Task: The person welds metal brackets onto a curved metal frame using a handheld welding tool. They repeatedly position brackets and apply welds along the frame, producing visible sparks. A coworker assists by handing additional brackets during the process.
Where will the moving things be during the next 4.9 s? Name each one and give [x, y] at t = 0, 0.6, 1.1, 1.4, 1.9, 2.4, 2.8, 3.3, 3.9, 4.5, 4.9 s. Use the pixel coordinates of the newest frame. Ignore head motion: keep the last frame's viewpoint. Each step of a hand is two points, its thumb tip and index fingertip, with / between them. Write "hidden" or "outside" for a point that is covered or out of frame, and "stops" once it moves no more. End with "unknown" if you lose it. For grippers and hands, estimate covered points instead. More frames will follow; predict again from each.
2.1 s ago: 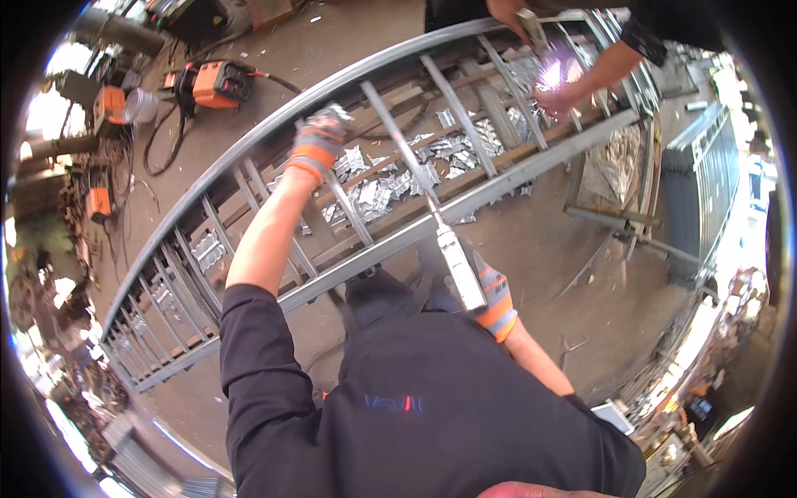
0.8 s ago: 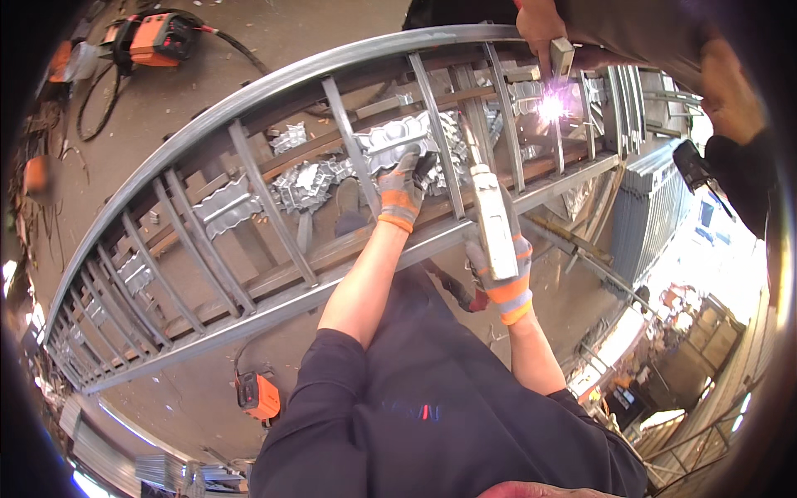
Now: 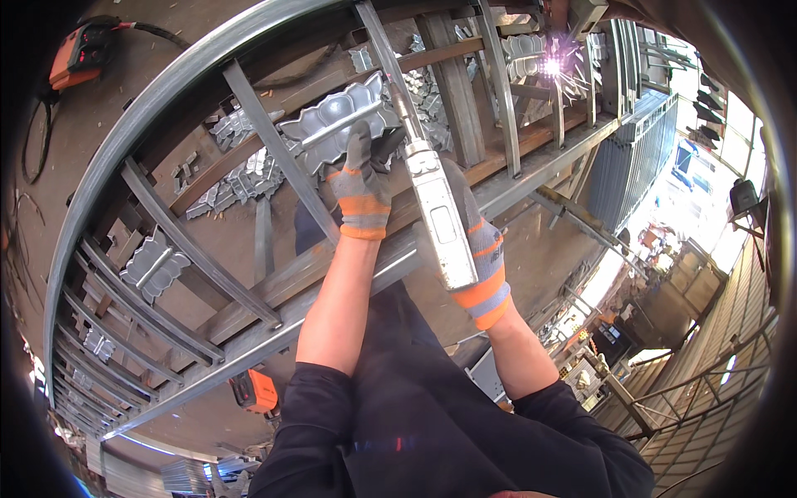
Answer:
silver handheld welding gun: [436, 205] [425, 200] [423, 199] [422, 199] [421, 199] [421, 199] [433, 224] [433, 246] stops
left hand: [355, 135]/[359, 125] [355, 135]/[356, 125] [353, 134]/[352, 124] [348, 132]/[358, 126] [346, 134]/[354, 122] [361, 136]/[359, 123] [353, 131]/[357, 122] [353, 133]/[351, 122] [351, 133]/[348, 120] [356, 138]/[330, 115] [368, 143]/[351, 117]
right hand: [426, 244]/[433, 196] [416, 231]/[422, 190] [411, 231]/[417, 198] [413, 228]/[416, 199] [411, 228]/[417, 197] [409, 233]/[416, 196] [423, 258]/[427, 222] [422, 281]/[426, 249] [415, 277]/[418, 254] stops

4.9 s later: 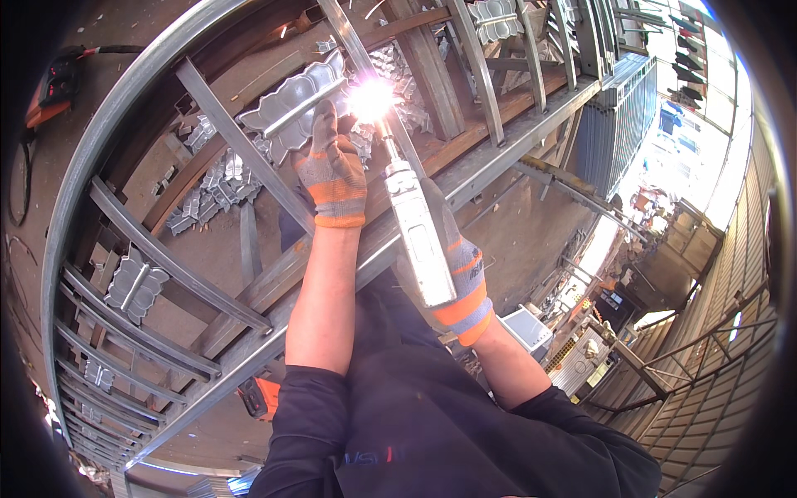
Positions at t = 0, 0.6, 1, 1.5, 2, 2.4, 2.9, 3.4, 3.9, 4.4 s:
silver handheld welding gun: [415, 225] [415, 224] [433, 248] [391, 205] [391, 196] [363, 200] [355, 206] stops
left hand: [340, 128]/[319, 104] [335, 124]/[331, 109] [334, 224]/[308, 187] [278, 165]/[265, 147] [252, 161]/[256, 148] [288, 180]/[271, 164] [274, 177]/[266, 164] [276, 176]/[269, 162] [278, 177]/[272, 167] [272, 175]/[269, 160]
right hand: [403, 262]/[406, 233] [407, 265]/[406, 222] [420, 276]/[426, 226] [394, 251]/[381, 182] [398, 238]/[368, 164] [375, 237]/[350, 169] [369, 243]/[349, 172] [367, 244]/[346, 168] [359, 245]/[339, 165] [367, 239]/[342, 171]

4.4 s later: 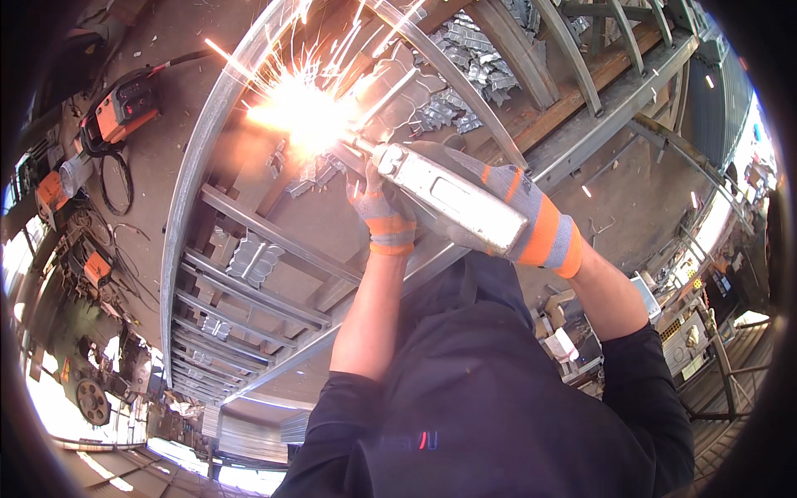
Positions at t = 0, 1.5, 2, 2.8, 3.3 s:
silver handheld welding gun: [438, 190] [493, 179] [509, 196] [493, 185] [492, 183]
left hand: [370, 159]/[366, 143] [371, 151]/[379, 147] [187, 57]/[170, 73] [180, 75]/[174, 62] [181, 67]/[172, 64]
right hand: [453, 224]/[427, 161] [494, 226]/[474, 153] [509, 242]/[484, 178] [510, 234]/[485, 190] [513, 235]/[492, 194]

